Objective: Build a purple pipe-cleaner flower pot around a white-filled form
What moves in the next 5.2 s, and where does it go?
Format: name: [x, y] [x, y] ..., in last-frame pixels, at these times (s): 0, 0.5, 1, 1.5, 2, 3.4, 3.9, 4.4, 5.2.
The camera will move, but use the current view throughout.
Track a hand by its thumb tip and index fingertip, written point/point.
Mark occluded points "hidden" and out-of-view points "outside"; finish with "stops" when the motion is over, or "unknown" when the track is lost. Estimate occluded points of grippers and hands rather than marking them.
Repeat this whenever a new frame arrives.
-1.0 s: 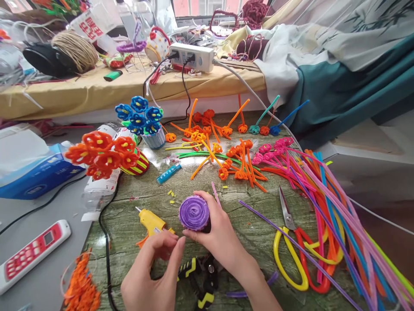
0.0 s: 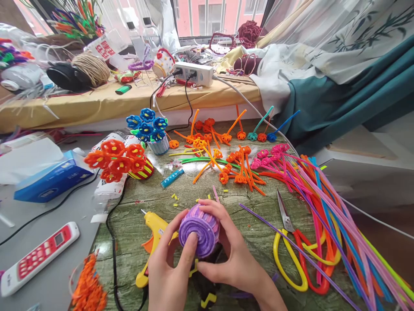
purple and pink pipe-cleaner pot: [199, 232] [202, 239] [203, 242] [202, 245] [204, 247] [207, 245] [205, 242] [205, 241] [198, 249]
left hand: [195, 231]/[186, 216] [196, 246]/[188, 223] [197, 251]/[187, 226] [197, 249]/[188, 227] [199, 252]/[191, 226] unknown
right hand: [198, 260]/[199, 212] [195, 273]/[198, 212] [200, 270]/[198, 216] [202, 265]/[198, 223] [204, 261]/[200, 225] [219, 249]/[201, 220] [215, 249]/[202, 218] [213, 254]/[203, 217] [211, 266]/[196, 222]

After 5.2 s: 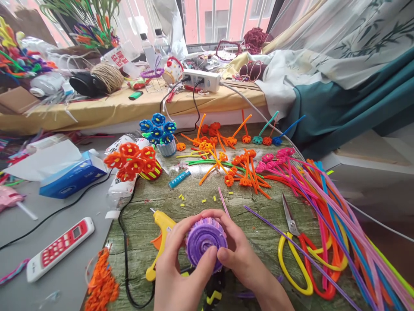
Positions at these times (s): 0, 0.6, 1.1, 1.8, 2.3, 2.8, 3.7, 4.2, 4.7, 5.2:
purple and pink pipe-cleaner pot: [206, 244] [216, 289] outside outside outside outside outside outside outside [223, 280]
left hand: [213, 242]/[199, 222] [211, 289]/[200, 242] outside/[188, 307] outside outside/[195, 301] [175, 307]/[181, 256] [129, 254]/[174, 222] [153, 305]/[163, 299] [158, 310]/outside [170, 288]/[161, 265]
right hand: [220, 258]/[204, 219] outside/[210, 249] outside/[198, 292] outside outside/[199, 292] [219, 284]/[205, 246] outside/[174, 288] outside/[210, 283] outside/[212, 297] [256, 282]/[230, 255]

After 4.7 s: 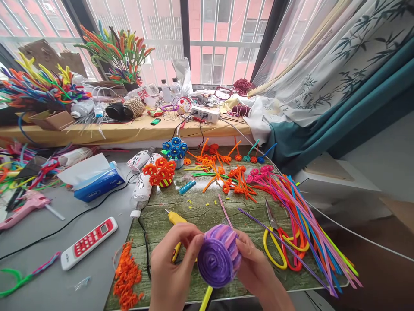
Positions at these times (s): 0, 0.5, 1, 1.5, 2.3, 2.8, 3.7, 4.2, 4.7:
purple and pink pipe-cleaner pot: [219, 255] [229, 232] [237, 228] [240, 223] [227, 230] [228, 224] [227, 219] [231, 215] [231, 216]
left hand: [201, 233]/[201, 243] [201, 234]/[193, 225] [231, 238]/[228, 251] [185, 225]/[185, 249] [218, 233]/[219, 237] [164, 223]/[162, 238] [216, 230]/[219, 240] [178, 221]/[180, 248] [218, 225]/[224, 226]
right hand: [237, 243]/[224, 237] [245, 227]/[232, 221] [249, 229]/[235, 218] [256, 220]/[245, 214] [239, 221]/[225, 217] [243, 216]/[231, 212] [239, 221]/[234, 216] [245, 215]/[238, 209] [240, 218]/[234, 210]

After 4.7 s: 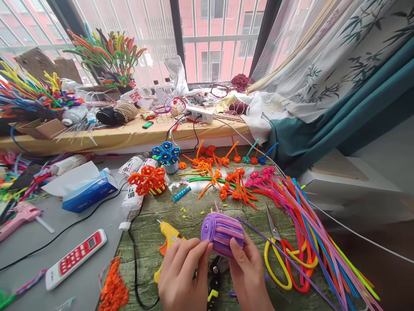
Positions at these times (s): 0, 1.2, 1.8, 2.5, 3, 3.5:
purple and pink pipe-cleaner pot: [222, 234] [225, 240] [227, 245] [224, 254] [253, 231] [243, 236]
left hand: [206, 247]/[212, 250] [211, 243]/[211, 253] [158, 238]/[155, 270] [202, 252]/[202, 260] [157, 234]/[155, 258] [198, 250]/[196, 247]
right hand: [232, 238]/[226, 225] [234, 241]/[222, 227] [242, 246]/[224, 231] [237, 256]/[219, 237] [263, 227]/[257, 224] [257, 228]/[245, 222]

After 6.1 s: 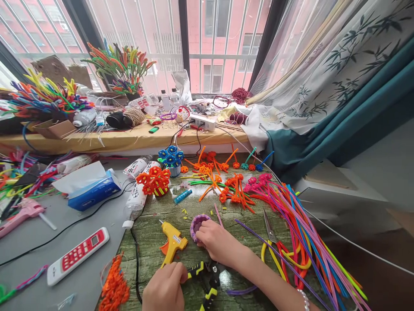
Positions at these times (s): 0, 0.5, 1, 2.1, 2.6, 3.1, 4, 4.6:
long purple pipe cleaner: [283, 257] [283, 257] [283, 257] [293, 259] [280, 244] [210, 243] [204, 205] [200, 231]

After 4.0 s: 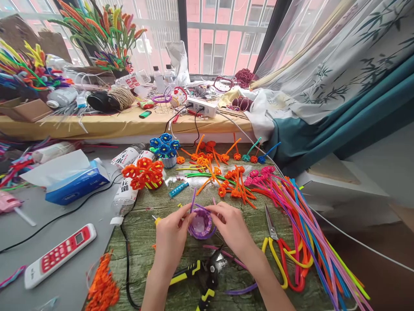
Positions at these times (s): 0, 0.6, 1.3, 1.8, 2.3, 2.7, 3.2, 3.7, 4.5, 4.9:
purple and pink pipe-cleaner pot: [201, 224] [201, 224] [201, 224] [201, 224] [201, 224] [199, 225] [206, 241] [209, 244] [215, 231] [219, 230]
long purple pipe cleaner: [202, 208] [198, 247] [177, 280] [193, 267] [210, 259] [172, 243] [191, 238] [198, 246] [169, 231] [168, 237]
left hand: [194, 213]/[191, 210] [189, 210]/[188, 212] [175, 236]/[174, 231] [162, 240]/[161, 234] [197, 272]/[205, 258] [170, 249]/[172, 241] [180, 241]/[191, 240] [182, 249]/[199, 248] [165, 237]/[167, 231] [171, 239]/[172, 232]
right hand: [208, 214]/[203, 211] [207, 216]/[203, 216] [248, 217]/[245, 211] [223, 282]/[211, 237] [217, 239]/[206, 241] [198, 243]/[204, 210] [211, 252]/[202, 225] [214, 255]/[208, 221] [224, 229]/[214, 215] [227, 229]/[220, 212]

